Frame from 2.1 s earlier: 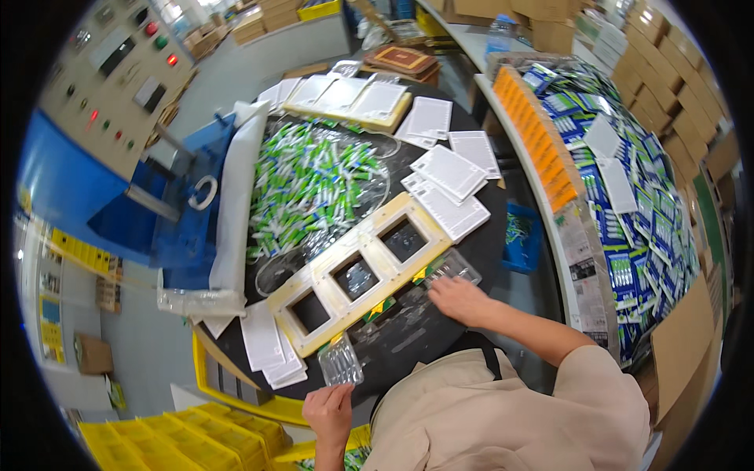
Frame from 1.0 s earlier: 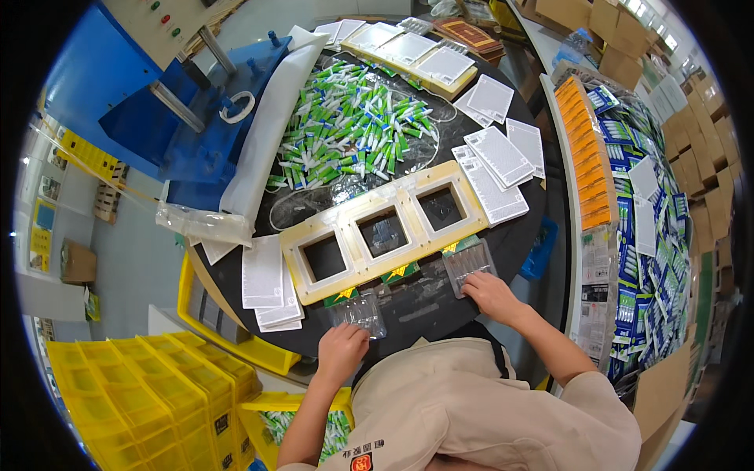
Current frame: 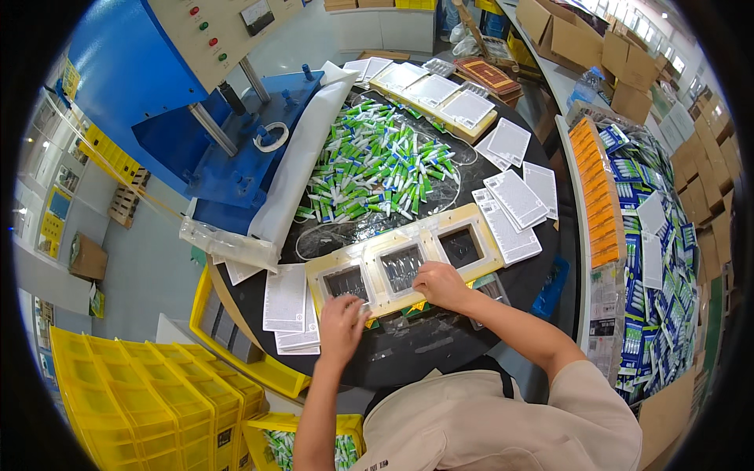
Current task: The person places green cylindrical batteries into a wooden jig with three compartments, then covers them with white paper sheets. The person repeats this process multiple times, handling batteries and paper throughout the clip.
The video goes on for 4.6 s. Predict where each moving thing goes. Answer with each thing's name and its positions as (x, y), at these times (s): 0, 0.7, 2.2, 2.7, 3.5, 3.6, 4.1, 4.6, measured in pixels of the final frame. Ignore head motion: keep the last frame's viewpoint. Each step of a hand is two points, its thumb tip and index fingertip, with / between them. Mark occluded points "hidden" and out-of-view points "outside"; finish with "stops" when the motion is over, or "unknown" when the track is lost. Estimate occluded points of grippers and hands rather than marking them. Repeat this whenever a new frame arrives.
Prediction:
green and white tube: hidden hidden (364, 260) (340, 284) stops
green and white tube: hidden hidden hidden hidden hidden hidden (360, 287) (344, 283)
green and white tube: hidden hidden hidden hidden hidden (319, 211) (318, 253) (331, 264)
left hand: (365, 313)/(361, 303) (419, 319)/(410, 295) (324, 307)/(319, 296) (343, 318)/(339, 302) (325, 250)/(323, 232) (329, 229)/(332, 217) (318, 266)/(314, 255) (357, 305)/(351, 296)
right hand: (420, 287)/(418, 288) (445, 241)/(446, 237) (381, 278)/(373, 270) (359, 311)/(353, 303) (358, 217)/(356, 216) (357, 217)/(355, 215) (371, 292)/(360, 283) (381, 234)/(375, 228)

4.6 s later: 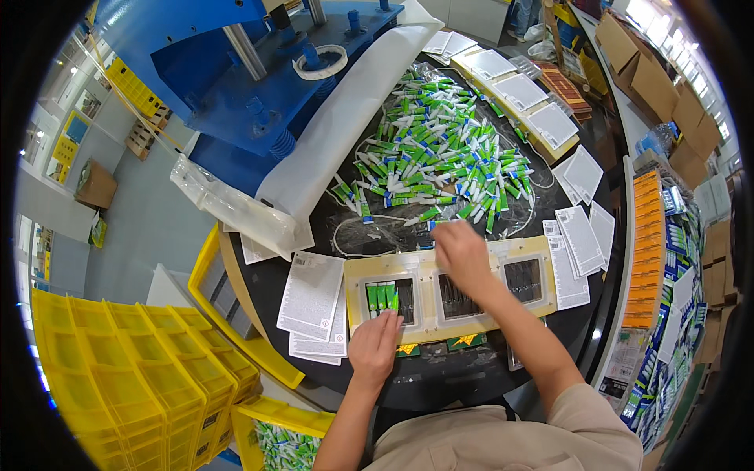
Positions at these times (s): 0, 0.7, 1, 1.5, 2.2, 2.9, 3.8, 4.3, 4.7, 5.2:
green and white tube: (382, 276) (402, 300) stops
green and white tube: (434, 225) (453, 273) (448, 301) (409, 293) (406, 289) (408, 298) stops
green and white tube: hidden hidden hidden hidden hidden (347, 188) (441, 294) (446, 290) stops
green and white tube: hidden hidden hidden hidden hidden hidden (491, 221) (489, 295) (462, 284) (463, 286)
left hand: (396, 322)/(395, 313) (402, 328)/(402, 309) (403, 329)/(405, 309) (399, 326)/(402, 310) (397, 323)/(399, 307) (356, 218)/(362, 210) (428, 311)/(424, 291) (453, 313)/(451, 302) (451, 317)/(449, 301) (448, 319)/(447, 304)
right hand: (440, 244)/(436, 235) (453, 281)/(443, 265) (452, 311)/(446, 293) (415, 317)/(411, 298) (410, 321)/(403, 298) (455, 304)/(449, 292) (493, 224)/(494, 213) (486, 306)/(489, 295) (466, 317)/(459, 302) (456, 311)/(464, 297)

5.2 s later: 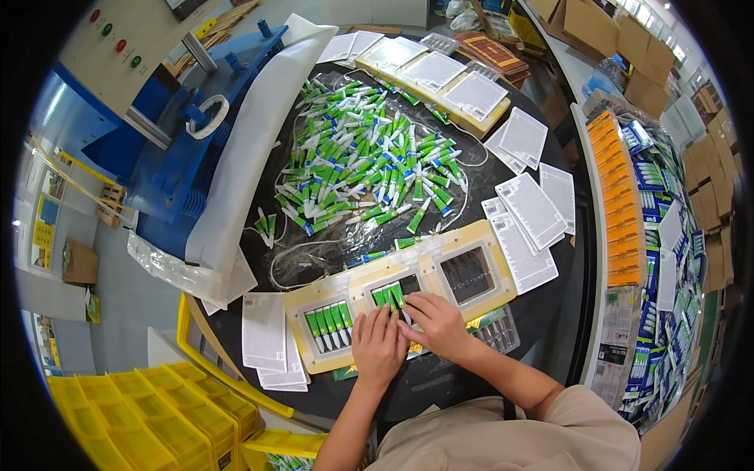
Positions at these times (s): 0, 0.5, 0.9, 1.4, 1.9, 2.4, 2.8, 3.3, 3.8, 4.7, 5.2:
green and white tube: hidden (422, 214) (406, 292) stops
green and white tube: hidden (385, 192) (365, 264) (416, 286) (416, 294) stops
green and white tube: hidden hidden hidden hidden (430, 187) (453, 275) stops
green and white tube: hidden hidden hidden hidden hidden hidden hidden (396, 176) (462, 265) (458, 274) (458, 274)
green and white tube: hidden hidden hidden hidden hidden hidden hidden (433, 182) (504, 237) (465, 270) (465, 270)
green and white tube: hidden hidden hidden hidden hidden hidden hidden hidden hidden (434, 204) (469, 264)
left hand: (400, 329)/(395, 314) (396, 213)/(389, 208) (375, 263)/(375, 247) (426, 316)/(428, 298) (428, 321)/(419, 299) (395, 261)/(390, 251) (380, 227)/(376, 217) (412, 193)/(403, 185) (462, 294)/(470, 273) (439, 265)/(432, 247) (398, 201)/(389, 197)
right hand: (402, 321)/(406, 306) (418, 207)/(425, 207) (423, 318)/(409, 306) (408, 242)/(409, 227) (420, 201)/(426, 196) (455, 270)/(460, 268) (449, 289)/(456, 281) (420, 196)/(433, 190) (497, 244)/(495, 238) (439, 204)/(445, 199) (476, 274)/(480, 265)

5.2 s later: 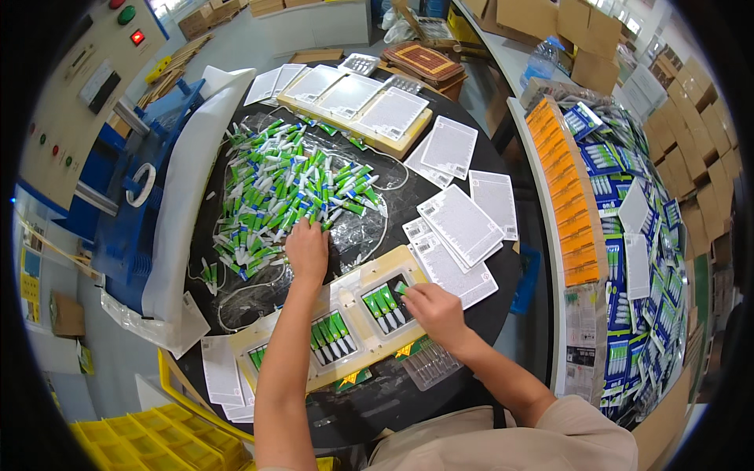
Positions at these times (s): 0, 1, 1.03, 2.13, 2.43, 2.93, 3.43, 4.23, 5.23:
green and white tube: (309, 219) (401, 285) (401, 286) (407, 290) (407, 290) hidden hidden hidden hidden
white backing card: (461, 224) (461, 224) (461, 224) (468, 223) (464, 238) (403, 308) stops
white backing card: hidden hidden hidden hidden hidden (456, 243) (453, 228) (448, 259) (333, 332)
white backing card: (222, 370) (222, 370) (222, 370) (222, 370) (223, 361) (232, 369) (233, 368) (223, 389) (275, 376)
left hand: (326, 235)/(318, 232) (412, 331)/(397, 299) (412, 330)/(397, 299) (239, 373)/(212, 355) (246, 386)/(217, 359) (257, 403)/(227, 367) (262, 401)/(241, 378) (246, 412)/(238, 397) (305, 406)/(300, 390)
right hand: (404, 300)/(407, 291) (406, 298)/(408, 287) (405, 298)/(408, 288) (491, 250)/(484, 233) (475, 266)/(470, 256) (421, 342)/(412, 326) (471, 263)/(461, 238) (470, 295)/(460, 274) (361, 367)/(348, 348)

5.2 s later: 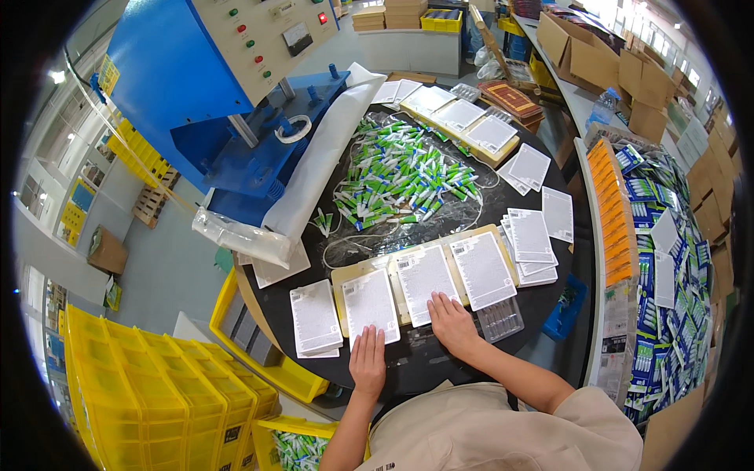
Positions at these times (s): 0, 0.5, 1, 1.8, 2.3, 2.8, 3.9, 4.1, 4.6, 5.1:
sealed blister pack: hidden hidden hidden hidden hidden (455, 119) (446, 281) (416, 266) (374, 293) (479, 268)
sealed blister pack: hidden hidden hidden hidden hidden (391, 305) (391, 305) (391, 305) (391, 305) (452, 287)
left hand: (379, 349)/(381, 332) (396, 344)/(385, 323) (402, 325)/(384, 295) (443, 321)/(424, 288) (395, 300)/(379, 273) (305, 369)/(312, 366) (266, 360)/(286, 344) (251, 345)/(274, 330) (287, 371)/(305, 364) (330, 380)/(329, 371)
right hand: (438, 322)/(432, 302) (430, 321)/(427, 298) (415, 295)/(411, 270) (455, 276)/(459, 252) (542, 240)/(557, 227) (556, 282)/(549, 286) (447, 320)/(435, 299) (424, 318)/(418, 304) (398, 334)/(402, 322) (482, 319)/(491, 310)

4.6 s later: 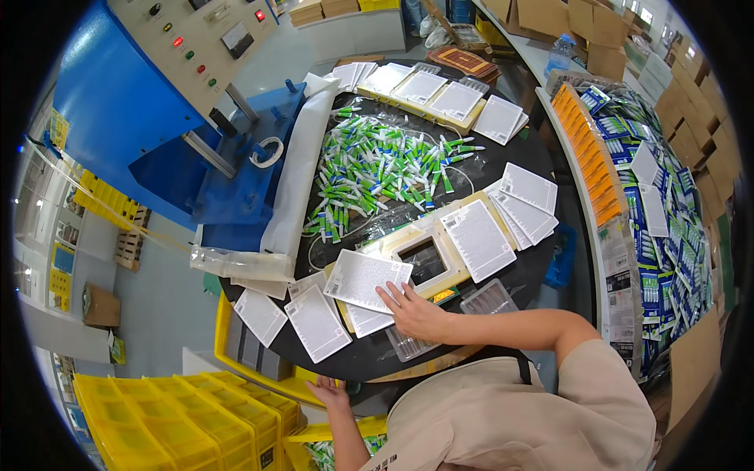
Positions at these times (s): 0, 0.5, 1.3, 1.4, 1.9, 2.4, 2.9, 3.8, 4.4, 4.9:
sealed blister pack: (368, 280) (466, 233) (440, 238) (440, 237) (660, 180) hidden hidden hidden hidden hidden
sealed blister pack: (370, 318) (443, 259) (429, 269) (429, 269) (653, 191) hidden hidden hidden hidden hidden
sealed blister pack: (478, 240) (478, 240) (494, 231) (493, 232) (518, 273) (530, 283) (656, 235) hidden hidden hidden
clear blister tray: (489, 300) (489, 300) (498, 320) (498, 319) (498, 305) (494, 299) (490, 301) (421, 261) stops
clear blister tray: hidden hidden hidden hidden hidden hidden hidden (462, 310) (472, 235) (472, 235)
left hand: (301, 380)/(317, 368) (346, 379)/(343, 370) (484, 349)/(472, 339) (488, 345)/(477, 333) (485, 335)/(480, 332) (477, 330)/(471, 330) (470, 334)/(470, 330) (414, 287)/(412, 289) (420, 359)/(413, 355) (414, 358)/(414, 357)
right hand: (402, 317)/(403, 304) (482, 283)/(489, 273) (468, 289)/(471, 271) (468, 284)/(471, 267) (666, 205)/(661, 207) (524, 288)/(540, 271) (589, 270)/(584, 264) (480, 329)/(477, 324) (492, 260)/(490, 259) (488, 255)/(484, 245)

